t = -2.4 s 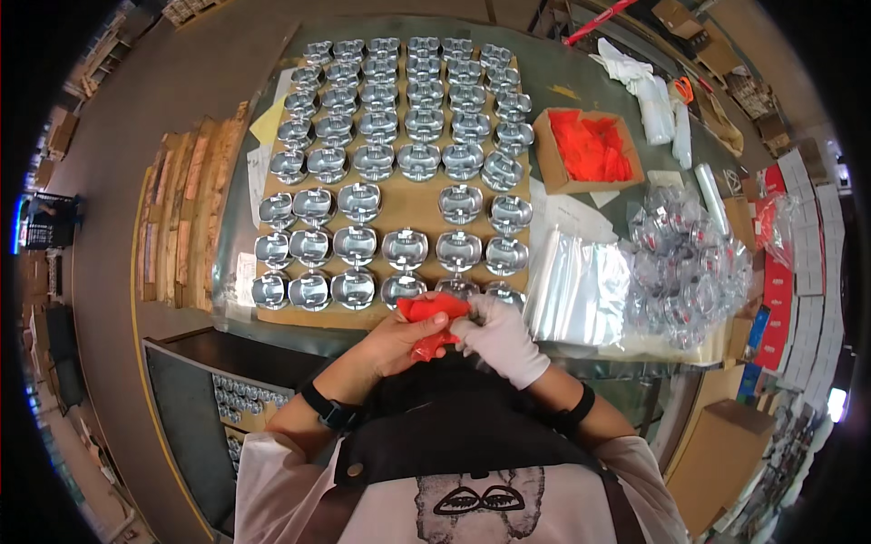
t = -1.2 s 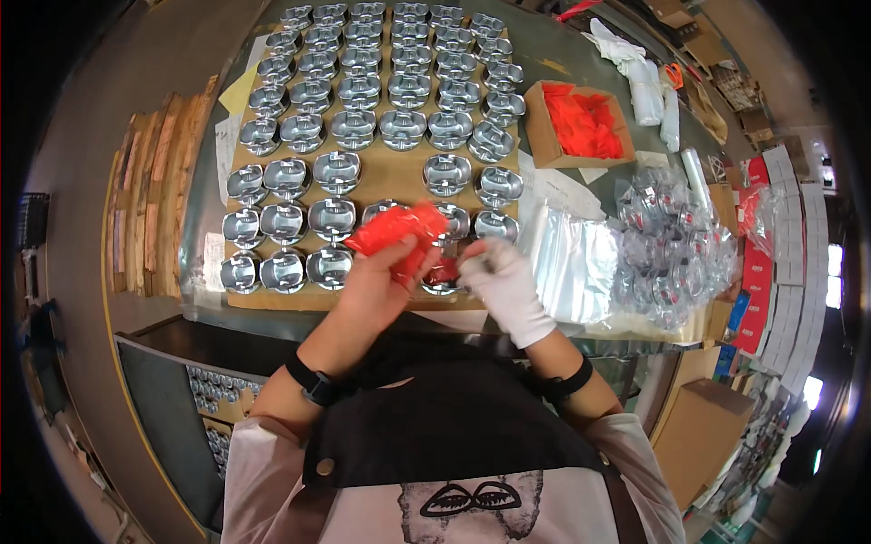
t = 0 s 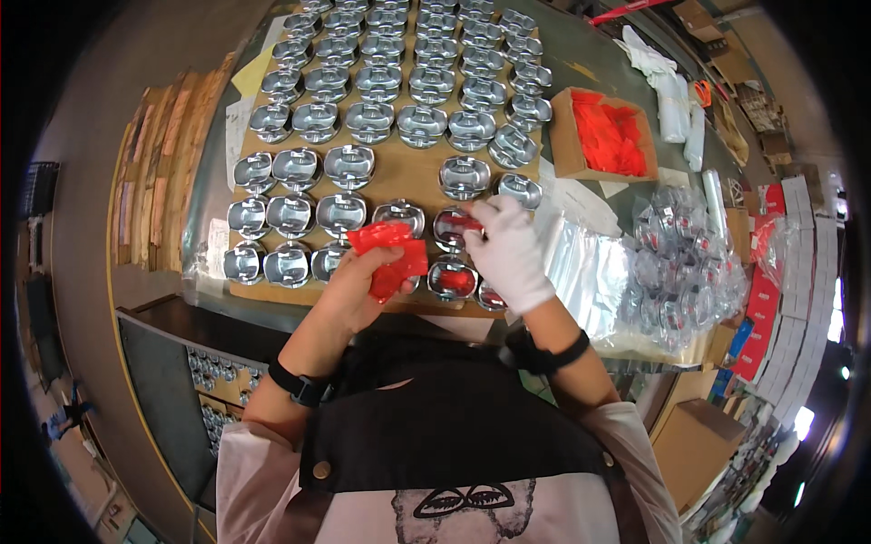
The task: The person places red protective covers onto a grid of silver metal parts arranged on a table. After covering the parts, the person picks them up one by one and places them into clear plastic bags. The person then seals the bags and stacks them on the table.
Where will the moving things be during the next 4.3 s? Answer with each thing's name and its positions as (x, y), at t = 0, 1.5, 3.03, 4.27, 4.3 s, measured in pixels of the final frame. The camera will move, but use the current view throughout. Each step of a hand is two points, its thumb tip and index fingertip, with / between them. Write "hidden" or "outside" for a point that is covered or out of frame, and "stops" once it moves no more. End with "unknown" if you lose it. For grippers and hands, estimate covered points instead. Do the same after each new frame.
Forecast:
bunch of red plastic packets: (389, 256) (440, 198) (406, 140) (406, 109) (411, 107)
left hand: (403, 250)/(401, 232) (452, 198)/(451, 185) (433, 145)/(425, 127) (435, 115)/(420, 100) (438, 112)/(421, 97)
right hand: (475, 230)/(473, 210) (534, 196)/(543, 173) (498, 129)/(503, 121) (476, 103)/(483, 95) (468, 118)/(478, 107)

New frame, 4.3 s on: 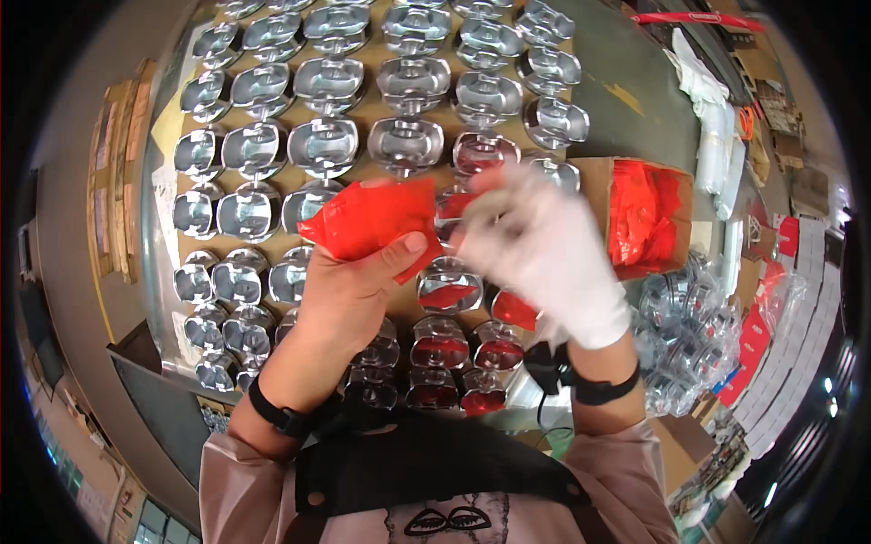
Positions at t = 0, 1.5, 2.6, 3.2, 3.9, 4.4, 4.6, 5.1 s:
bunch of red plastic packets: (373, 222) (393, 178) (400, 145) (426, 134) (398, 117) (377, 117) (359, 121) (347, 120)
left hand: (414, 238)/(389, 190) (430, 181)/(428, 155) (422, 146)/(433, 129) (439, 131)/(448, 116) (421, 113)/(431, 105) (397, 114)/(404, 100) (391, 112)/(395, 105) (372, 112)/(381, 103)
right hand: (460, 245)/(478, 197) (529, 103)/(530, 87) (454, 123)/(460, 101) (501, 128)/(499, 107) (463, 104)/(460, 95) (467, 0)/outside (441, 65)/(434, 52) (379, 91)/(403, 72)

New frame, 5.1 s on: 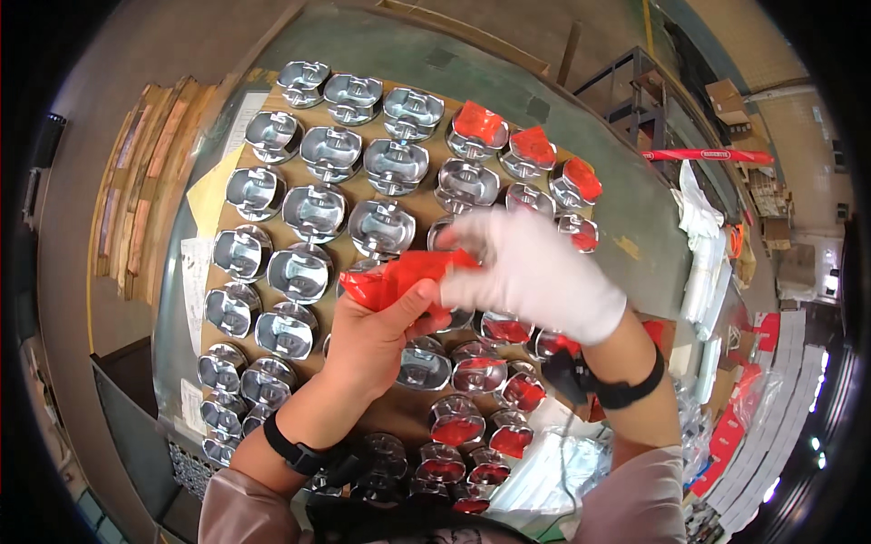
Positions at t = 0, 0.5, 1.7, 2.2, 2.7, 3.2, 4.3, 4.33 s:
bunch of red plastic packets: (399, 282) (386, 290) (348, 327) (377, 337) (402, 345) (335, 403) hidden hidden
left hand: (424, 284)/(430, 267) (401, 288)/(415, 273) (359, 329)/(383, 302) (402, 365)/(434, 328) (386, 354)/(402, 320) (340, 419)/(333, 384) (364, 461)/(364, 451) (362, 461)/(361, 451)
right hand: (441, 283)/(456, 247) (515, 176)/(517, 166) (481, 290)/(484, 284) (659, 394)/(672, 367) (635, 423)/(643, 400) (450, 365)/(451, 360) (609, 364)/(621, 322) (613, 359)/(621, 321)

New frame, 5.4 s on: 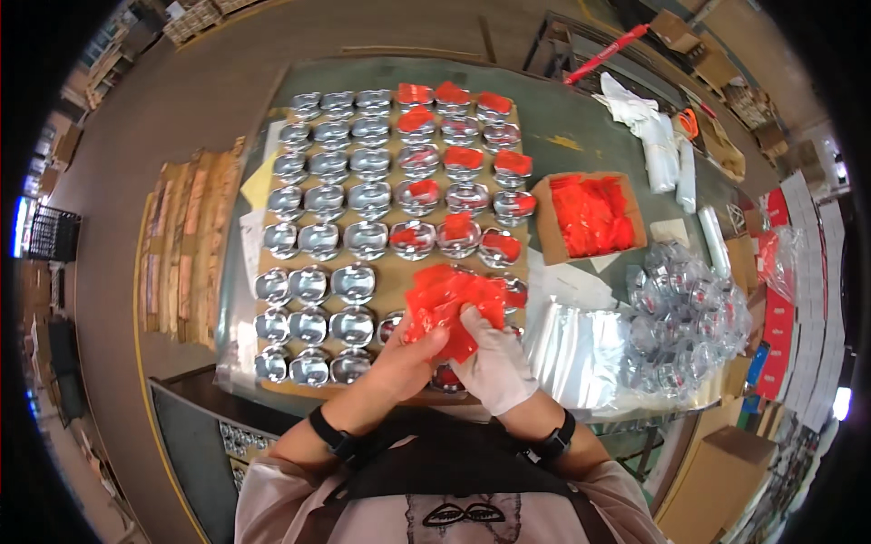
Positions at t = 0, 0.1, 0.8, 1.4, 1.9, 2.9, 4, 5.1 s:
bunch of red plastic packets: (453, 305) (437, 319) (416, 401) (371, 426) (317, 408) (314, 404) (306, 342) (301, 267)
left hand: (427, 323)/(444, 283) (425, 325)/(430, 299) (422, 396)/(429, 379) (375, 421)/(382, 409) (323, 410)/(330, 390) (308, 393)/(322, 376) (311, 340)/(318, 314) (299, 276)/(312, 252)
right hand: (464, 320)/(455, 305) (440, 348)/(428, 333) (441, 395)/(445, 385) (439, 390)/(437, 375) (405, 402)/(408, 378) (322, 391)/(327, 380) (363, 283)/(363, 269) (394, 193)/(389, 184)

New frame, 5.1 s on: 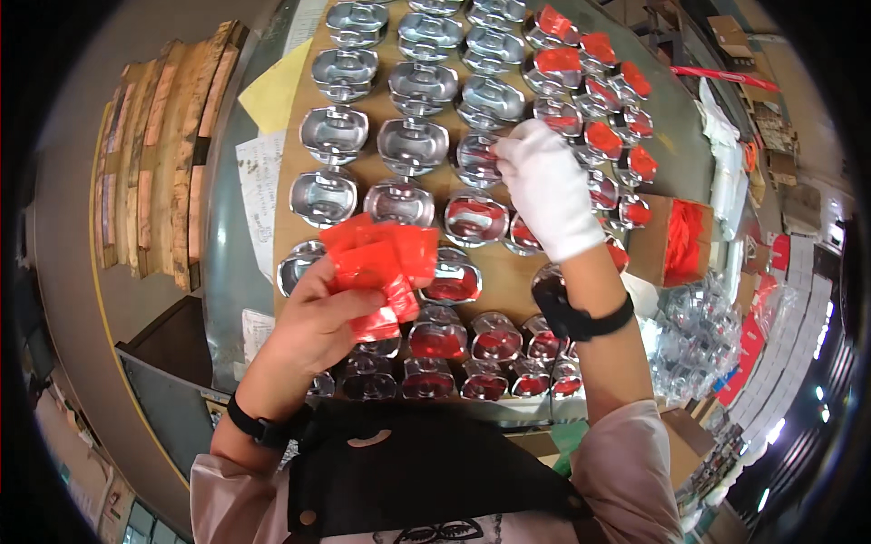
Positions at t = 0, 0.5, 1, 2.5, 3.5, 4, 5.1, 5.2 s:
bunch of red plastic packets: (378, 269) (361, 220) (394, 182) (355, 117) (327, 115) (341, 128) (338, 171) (327, 177)
left hand: (384, 293)/(391, 238) (388, 233)/(385, 194) (409, 195)/(407, 152) (386, 114)/(370, 101) (353, 111)/(344, 101) (360, 120)/(355, 107) (361, 174)/(352, 150) (361, 179)/(351, 154)
right hand: (514, 160)/(508, 143) (534, 115)/(533, 108) (492, 135)/(497, 112) (414, 61)/(434, 61) outside (453, 23)/(458, 21) (412, 166)/(416, 134) (424, 163)/(425, 139)

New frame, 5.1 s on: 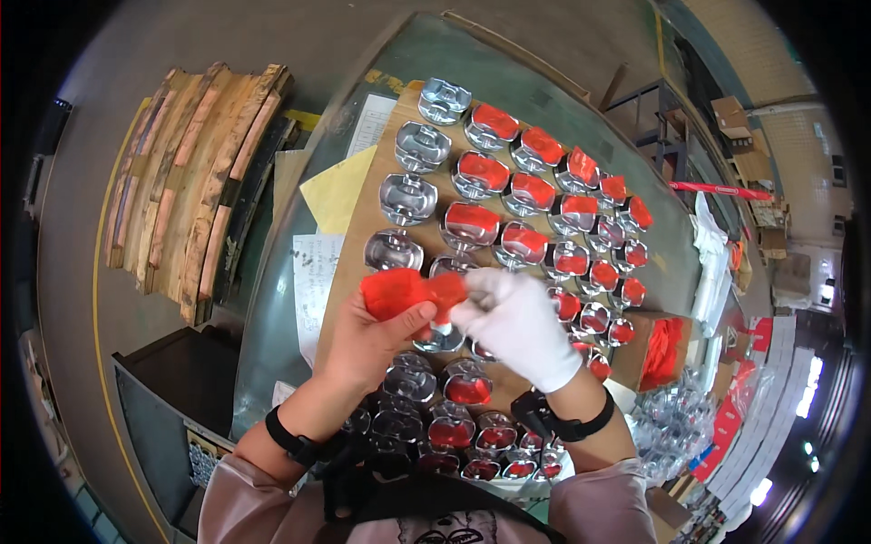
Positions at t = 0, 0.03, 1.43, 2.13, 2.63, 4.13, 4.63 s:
bunch of red plastic packets: (399, 295) (389, 297) (336, 424) (347, 459) hidden hidden hidden
bunch of red plastic packets: hidden hidden hidden hidden hidden (673, 377) (583, 432)
left hand: (420, 304)/(411, 276) (419, 308)/(409, 280) (343, 428)/(346, 416) (356, 460)/(360, 450) (374, 449)/(389, 444) (659, 411)/(654, 389) (600, 429)/(602, 415)
right hand: (462, 306)/(466, 274) (470, 302)/(472, 280) (431, 368)/(433, 356) (412, 414)/(423, 403) (611, 423)/(616, 409) (687, 379)/(689, 365) (592, 449)/(613, 420)

